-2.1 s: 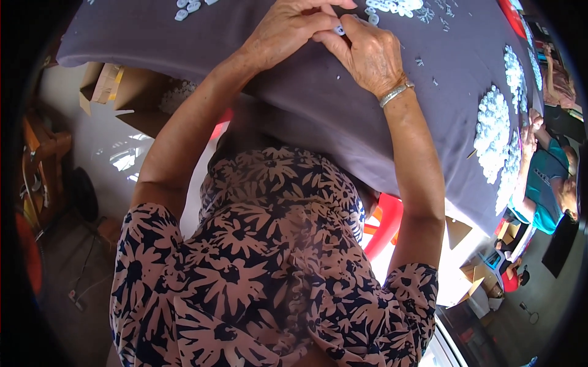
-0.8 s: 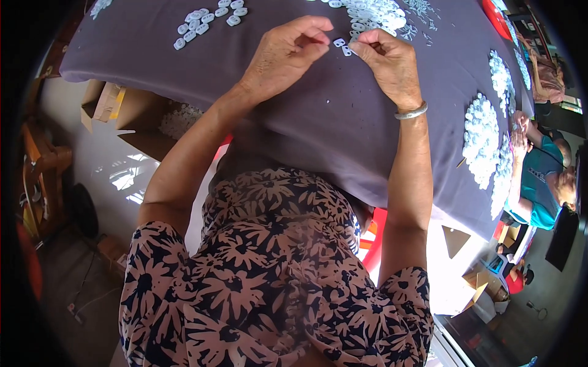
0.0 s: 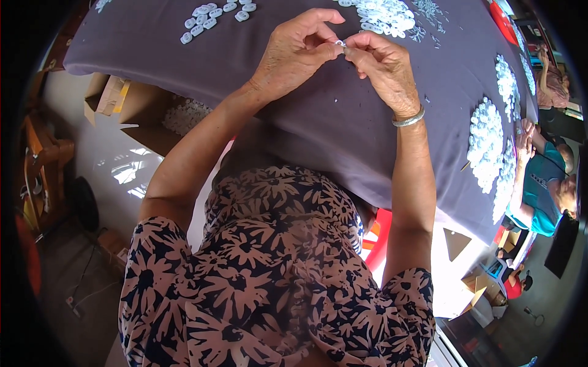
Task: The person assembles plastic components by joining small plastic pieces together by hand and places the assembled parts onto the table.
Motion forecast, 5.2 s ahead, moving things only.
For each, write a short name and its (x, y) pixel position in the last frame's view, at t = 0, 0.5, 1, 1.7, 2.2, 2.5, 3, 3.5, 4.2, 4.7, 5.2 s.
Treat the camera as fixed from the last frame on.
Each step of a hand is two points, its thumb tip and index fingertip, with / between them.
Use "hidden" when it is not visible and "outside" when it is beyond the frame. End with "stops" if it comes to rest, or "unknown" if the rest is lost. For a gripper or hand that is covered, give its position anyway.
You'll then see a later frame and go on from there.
small white plastic insert with holes: (341, 44) (346, 49) (349, 49) (343, 46) (332, 39) (326, 36) (328, 36) (328, 36) (344, 49) (343, 49) (337, 43)
white oval plastic shell: (366, 41) (366, 41) (366, 41) (366, 41) (366, 41) (366, 41) (362, 40) (379, 40) (359, 33) (362, 39) (396, 49)
left hand: (337, 48)/(340, 20) (340, 47)/(345, 23) (345, 48)/(347, 33) (340, 48)/(337, 20) (325, 38)/(325, 19) (319, 35)/(319, 31) (322, 37)/(320, 34) (323, 37)/(321, 34) (334, 49)/(333, 46) (335, 50)/(336, 45) (332, 41)/(334, 24)
right hand: (349, 50)/(344, 48) (352, 52)/(345, 48) (351, 49)/(350, 50) (351, 48)/(348, 49) (402, 30)/(399, 28) (379, 35)/(384, 33) (363, 39)/(373, 38) (381, 40)/(382, 33) (365, 36)/(362, 28) (371, 38)/(367, 32) (408, 42)/(407, 37)

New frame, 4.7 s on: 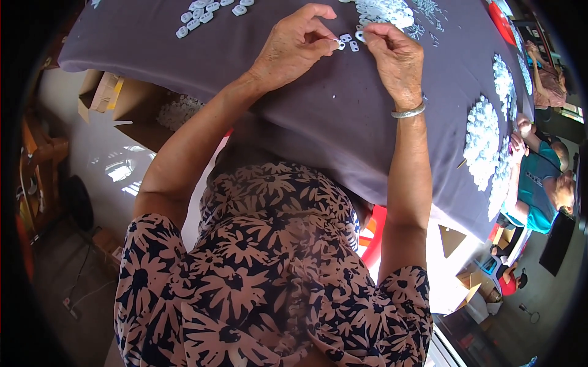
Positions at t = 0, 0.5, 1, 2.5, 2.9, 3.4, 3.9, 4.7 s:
small white plastic insert with holes: (341, 45) (335, 39) (333, 38) (346, 45) (319, 41) (326, 39) (334, 37) (333, 36)
white oval plastic shell: (360, 36) (394, 46) stops
small metal pin: hidden hidden hidden (343, 39) (340, 38) (336, 35) (331, 33) (334, 30)
left hand: (333, 46)/(334, 41) (330, 37)/(332, 20) (329, 36)/(333, 19) (335, 43)/(340, 21) (314, 40)/(321, 29) (305, 35)/(307, 17) (326, 37)/(327, 33) (326, 34)/(329, 26)
right hand: (369, 34)/(365, 28) (406, 40)/(405, 34) (387, 63)/(393, 62) (348, 36)/(344, 34) (327, 35)/(331, 31) (325, 36)/(326, 34) (339, 43)/(335, 40) (410, 31)/(407, 28)

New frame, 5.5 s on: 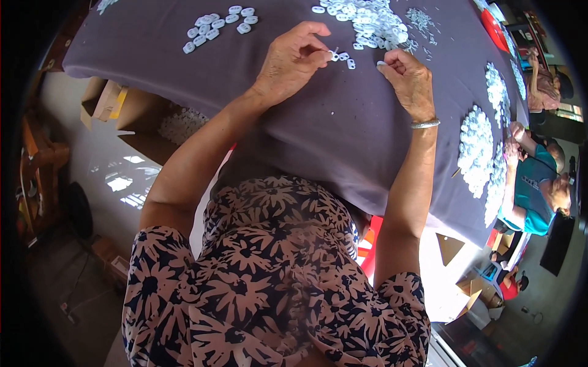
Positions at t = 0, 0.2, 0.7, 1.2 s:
white oval plastic shell: (381, 64) (372, 52) (347, 49) (345, 51)
right hand: (382, 64)/(387, 62) (372, 55)/(373, 54) (354, 48)/(350, 42) (351, 51)/(347, 45)

